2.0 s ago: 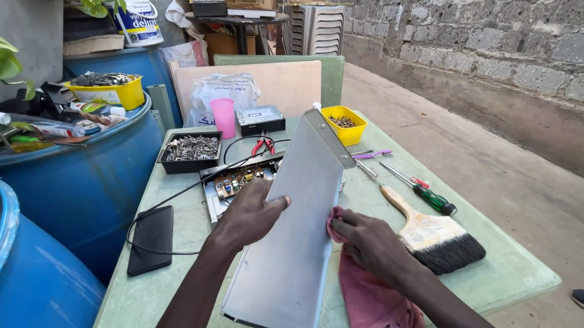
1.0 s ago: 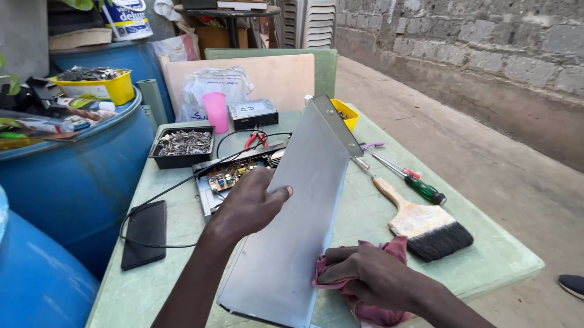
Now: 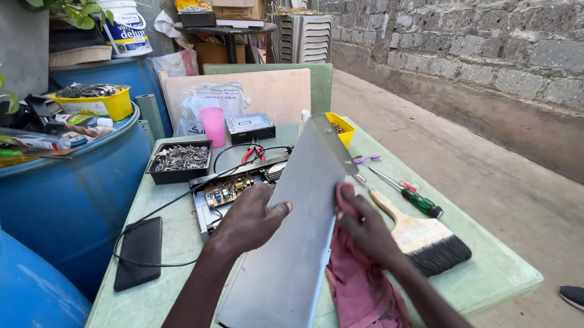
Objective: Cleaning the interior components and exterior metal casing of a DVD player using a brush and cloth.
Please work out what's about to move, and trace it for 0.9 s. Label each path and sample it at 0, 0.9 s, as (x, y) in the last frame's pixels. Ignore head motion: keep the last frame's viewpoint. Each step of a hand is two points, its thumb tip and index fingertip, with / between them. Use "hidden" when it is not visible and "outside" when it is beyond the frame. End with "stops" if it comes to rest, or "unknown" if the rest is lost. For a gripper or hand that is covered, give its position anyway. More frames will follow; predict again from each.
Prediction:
silver metal DVD player cover: (287, 228) (305, 231)
left hand: (284, 203)/(286, 207) (303, 207)/(298, 201)
right hand: (342, 211)/(347, 189) (361, 204)/(353, 193)

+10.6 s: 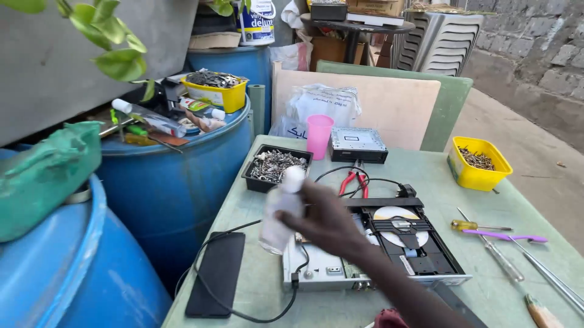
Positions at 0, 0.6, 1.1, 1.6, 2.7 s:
clear plastic bottle with white cap: (281, 212) (257, 240) stops
black smartphone: (216, 273) (204, 288) (180, 327) outside hidden
right hand: (281, 213)/(286, 193) (240, 254)/(272, 197) (278, 263)/(298, 207) outside outside

